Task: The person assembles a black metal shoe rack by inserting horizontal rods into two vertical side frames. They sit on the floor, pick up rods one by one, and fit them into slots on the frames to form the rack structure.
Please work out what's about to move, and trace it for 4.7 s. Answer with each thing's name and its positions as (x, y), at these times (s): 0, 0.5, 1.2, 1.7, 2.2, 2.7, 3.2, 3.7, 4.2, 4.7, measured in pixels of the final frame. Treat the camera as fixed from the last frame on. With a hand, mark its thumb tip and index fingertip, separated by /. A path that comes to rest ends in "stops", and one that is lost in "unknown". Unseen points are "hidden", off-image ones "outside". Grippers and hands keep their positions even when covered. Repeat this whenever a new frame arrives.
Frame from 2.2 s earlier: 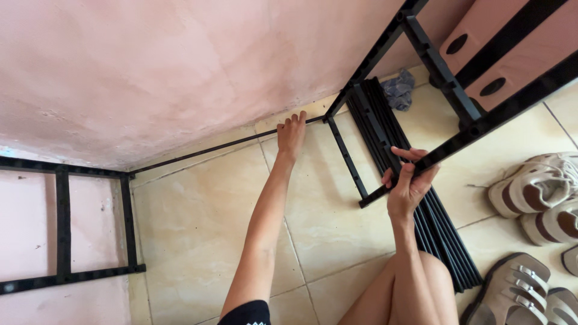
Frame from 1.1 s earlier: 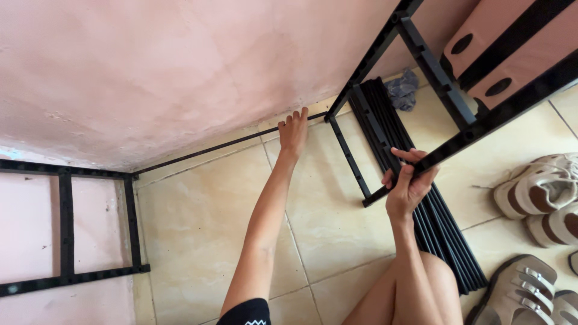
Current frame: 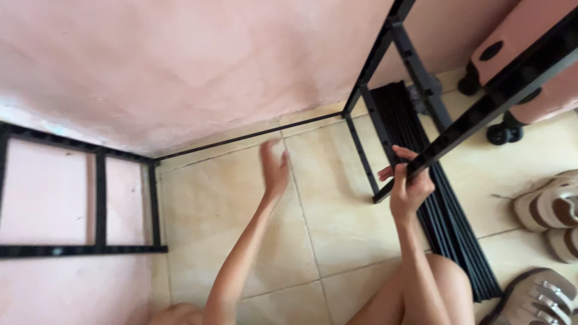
black ladder-shaped side frame: (379, 128) (377, 128) (379, 84) (388, 75) (358, 90) (377, 83) (355, 99) (361, 89) (356, 92) (349, 101)
left hand: (285, 155)/(278, 144) (185, 229)/(170, 237) (273, 177)/(270, 169) (322, 114)/(321, 102) (320, 111)/(320, 110) (331, 113)/(332, 98) (342, 107)/(337, 95) (344, 106)/(335, 98) (342, 104)/(322, 101) (332, 105)/(326, 104)
right hand: (400, 158)/(402, 151) (374, 163)/(378, 153) (372, 176)/(374, 164) (372, 185)/(371, 161) (367, 186)/(364, 159) (367, 186)/(365, 158) (367, 187)/(362, 178) (365, 186)/(363, 161) (363, 184)/(359, 175) (365, 185)/(361, 176)

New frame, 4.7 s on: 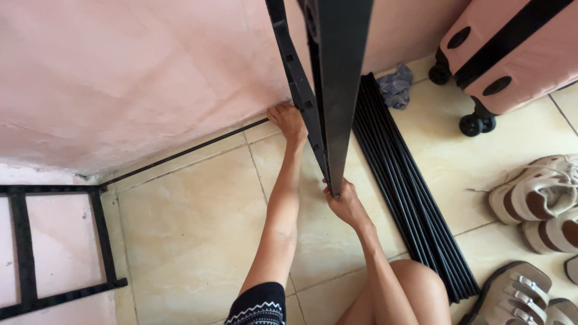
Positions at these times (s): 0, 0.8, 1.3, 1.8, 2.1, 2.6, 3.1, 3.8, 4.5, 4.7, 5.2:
black ladder-shaped side frame: (307, 104) (323, 71) (316, 121) (325, 111) (323, 106) (327, 107) (324, 107) (324, 111) (317, 108) stops
black ladder-shaped side frame: (23, 246) (23, 246) (18, 254) (32, 234) (31, 230) (33, 225) (36, 231) (37, 225) (43, 220) stops
left hand: (294, 106)/(289, 105) (220, 205)/(213, 198) (120, 270)/(104, 267) (120, 260)/(100, 261) (121, 260)/(109, 260) (116, 258)/(90, 260) (118, 261)/(81, 270) (129, 267)/(93, 269) (144, 265)/(121, 270) (152, 266)/(137, 266) (142, 281)/(141, 276)
right hand: (331, 191)/(326, 181) (327, 188)/(325, 161) (323, 187)/(322, 165) (335, 179)/(341, 159) (335, 177)/(340, 158) (336, 179)/(342, 162) (332, 182)/(344, 161) (326, 190)/(350, 161) (420, 230)/(420, 226) (405, 240)/(414, 233) (399, 238)/(410, 230)

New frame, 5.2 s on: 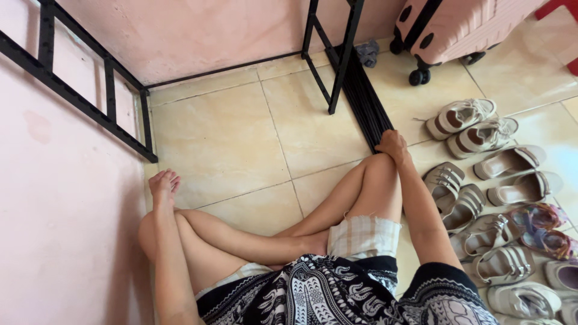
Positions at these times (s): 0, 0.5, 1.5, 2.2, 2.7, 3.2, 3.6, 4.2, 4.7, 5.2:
black ladder-shaped side frame: (110, 90) (110, 90) (110, 90) (110, 90) (101, 94) (94, 96) (94, 100) (88, 96) (91, 96) (98, 89)
thin black rod: hidden hidden (412, 127) (256, 129) (250, 131) (244, 121) (249, 124) (246, 124) (243, 128) (246, 123)
left hand: (171, 166)/(168, 166) (170, 163)/(169, 167) (193, 172)/(185, 168) (147, 172)/(136, 164) (146, 163)/(140, 156) (145, 162)/(137, 158) (145, 166)/(137, 161) (145, 162)/(134, 159) (145, 164)/(131, 157) (220, 135)/(215, 130)
right hand: (373, 148)/(381, 142) (376, 138)/(380, 134) (397, 125)/(394, 118) (274, 127)/(268, 123) (268, 129)/(261, 124) (262, 118)/(256, 116) (261, 119)/(259, 118) (249, 128)/(255, 123) (247, 125)/(254, 128) (253, 128)/(251, 119)

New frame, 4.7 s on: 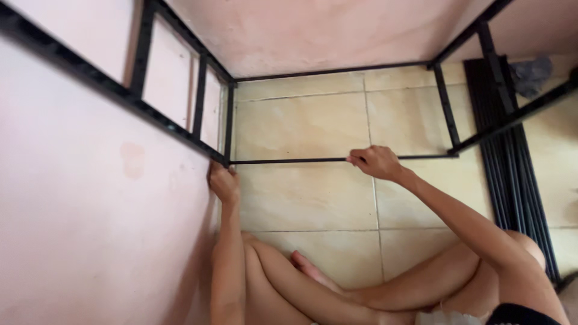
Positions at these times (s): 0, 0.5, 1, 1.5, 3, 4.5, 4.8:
left hand: (231, 166)/(220, 157) (314, 158)/(311, 151) (417, 171)/(420, 153) (413, 154)/(422, 144) (423, 153)/(424, 148) stops
right hand: (350, 159)/(356, 162) (357, 165)/(356, 152) (466, 165)/(481, 146) (463, 159)/(467, 144) (464, 152)/(463, 142) (460, 154)/(459, 146) (459, 155)/(459, 145)

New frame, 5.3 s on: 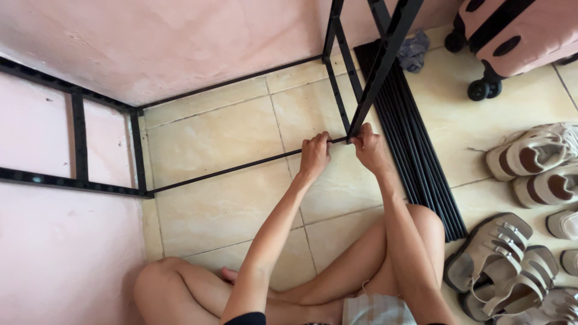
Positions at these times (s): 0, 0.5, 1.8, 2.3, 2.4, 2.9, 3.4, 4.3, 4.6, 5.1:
black ladder-shaped side frame: (79, 137) (79, 137) (93, 142) (91, 138) (93, 142) (86, 139) (87, 138) (85, 136) (96, 139) (96, 139)
left hand: (327, 144)/(328, 141) (242, 173)/(230, 170) (159, 197)/(153, 196) (159, 197)/(153, 196) (160, 197)/(153, 195) (160, 192)/(139, 182) (156, 193)/(143, 182) (160, 188)/(144, 185) (180, 187)/(180, 188) (209, 204)/(214, 198)
right hand: (353, 137)/(359, 132) (342, 136)/(355, 131) (350, 136)/(347, 111) (350, 138)/(348, 108) (350, 135)/(351, 108) (350, 134)/(355, 114) (349, 133)/(352, 112) (381, 132)/(384, 113) (410, 164)/(423, 153) (422, 166)/(428, 160)

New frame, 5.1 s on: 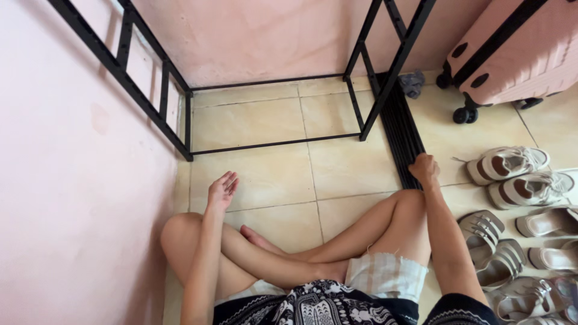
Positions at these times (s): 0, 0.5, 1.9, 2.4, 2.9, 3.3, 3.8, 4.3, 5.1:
black ladder-shaped side frame: (164, 90) (164, 90) (153, 93) (151, 91) stops
thin black rod: hidden (477, 155) (282, 124) (280, 125) (281, 129) (281, 128) (280, 125) (279, 128) (275, 121)
left hand: (228, 173)/(232, 170) (227, 171)/(230, 167) (186, 150)/(176, 142) (187, 149)/(177, 138) (184, 150)/(177, 141) (184, 153)/(177, 143) (184, 152)/(177, 142) (181, 156)/(175, 143) (179, 158)/(174, 145)
right hand: (411, 163)/(417, 160) (479, 156)/(479, 153) (294, 124)/(291, 119) (294, 124)/(289, 120) (294, 129)/(289, 126) (293, 128)/(288, 124) (292, 127)/(288, 122) (293, 129)/(288, 126) (290, 120)/(284, 119)

